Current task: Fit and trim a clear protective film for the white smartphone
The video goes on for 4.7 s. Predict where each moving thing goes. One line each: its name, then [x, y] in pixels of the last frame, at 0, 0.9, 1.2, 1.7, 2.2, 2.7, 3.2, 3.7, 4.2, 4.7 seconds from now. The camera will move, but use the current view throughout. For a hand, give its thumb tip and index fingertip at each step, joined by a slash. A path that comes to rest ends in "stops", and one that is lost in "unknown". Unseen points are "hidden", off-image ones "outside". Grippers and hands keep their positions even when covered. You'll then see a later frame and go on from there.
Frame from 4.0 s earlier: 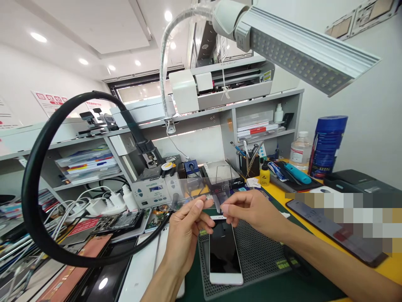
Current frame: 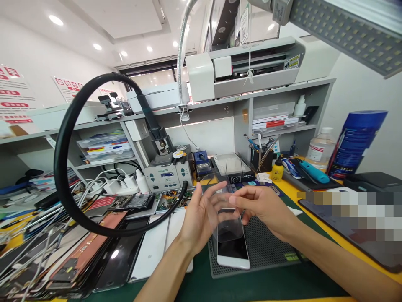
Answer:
clear protective film: [226, 213] [226, 211] [226, 211] [227, 211] [223, 205] [227, 190] [224, 192] [228, 195] stops
left hand: [202, 182]/[228, 183] [202, 185]/[231, 182] [206, 187]/[232, 183] [211, 192]/[231, 182] [210, 192]/[229, 182] [207, 192]/[224, 182] [210, 195]/[232, 189] [207, 190]/[237, 189] stops
right hand: [228, 197]/[229, 202] [229, 197]/[230, 202] [229, 196]/[231, 203] [229, 196]/[231, 202] [231, 193]/[233, 199] [239, 187]/[237, 192] [238, 188]/[236, 193] stops

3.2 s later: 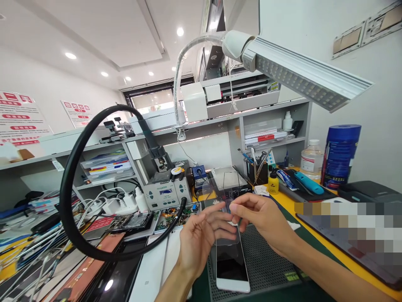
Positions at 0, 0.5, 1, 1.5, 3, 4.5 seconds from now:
clear protective film: [219, 208] [222, 212] [222, 212] [220, 213] [222, 218] [219, 221]
left hand: [206, 212]/[226, 205] [203, 207]/[230, 205] [204, 207]/[231, 205] [205, 205]/[231, 203] [204, 203]/[231, 200] [200, 205]/[223, 198]
right hand: [231, 205]/[230, 209] [228, 204]/[229, 208] [228, 206]/[230, 209] [229, 205]/[231, 208] [227, 210]/[233, 215] [228, 212]/[228, 217]

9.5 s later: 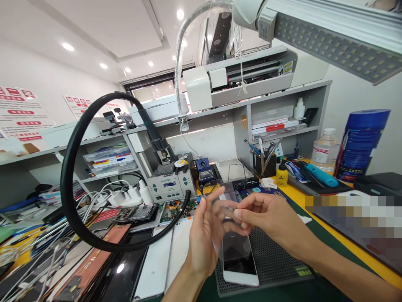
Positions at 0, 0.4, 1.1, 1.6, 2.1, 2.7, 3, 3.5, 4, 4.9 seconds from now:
clear protective film: [229, 221] [231, 221] [230, 220] [232, 221] [228, 217] [228, 212] [229, 215] [236, 228] [228, 228] [212, 193]
left hand: [204, 196]/[225, 189] [204, 197]/[225, 189] [206, 196]/[226, 189] [207, 196]/[227, 189] [209, 196]/[225, 185] [232, 210]/[237, 213] [233, 212]/[237, 214] [245, 226]/[246, 229] [232, 223]/[234, 224] [221, 203]/[224, 194]
right hand: [233, 210]/[237, 215] [233, 211]/[238, 215] [234, 210]/[238, 213] [234, 210]/[238, 213] [236, 209]/[236, 215] [238, 210]/[240, 216] [239, 209]/[241, 217] [245, 197]/[245, 203] [245, 203]/[246, 207] [241, 199]/[240, 200]

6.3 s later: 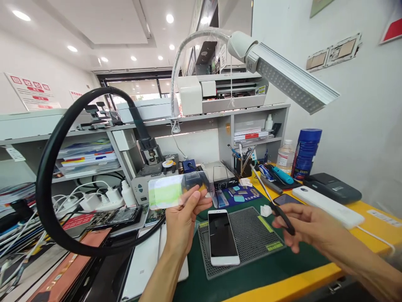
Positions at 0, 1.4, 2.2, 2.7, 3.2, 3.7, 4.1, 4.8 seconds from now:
black-handled scissors: [276, 210] [216, 218] stops
right hand: [274, 216]/[274, 218] [205, 232]/[214, 230] stops

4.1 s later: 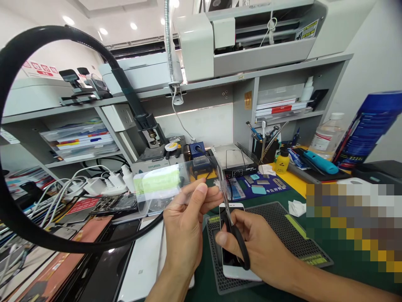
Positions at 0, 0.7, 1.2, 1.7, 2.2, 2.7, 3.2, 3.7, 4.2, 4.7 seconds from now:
left hand: [204, 184]/[206, 182] [204, 184]/[206, 183] [205, 185]/[206, 182] [204, 186]/[205, 182] [204, 186]/[206, 183] [205, 185]/[205, 182] [209, 186]/[207, 185] [211, 188]/[208, 187] [213, 189]/[209, 186] [215, 189]/[210, 187]
right hand: [212, 242]/[228, 238] [212, 241]/[228, 238] [214, 241]/[230, 240] [213, 244]/[231, 240] [212, 241]/[231, 241] [215, 237]/[233, 243] [215, 237]/[232, 241] [216, 233]/[231, 240] [217, 228]/[229, 236] [219, 225]/[230, 236]

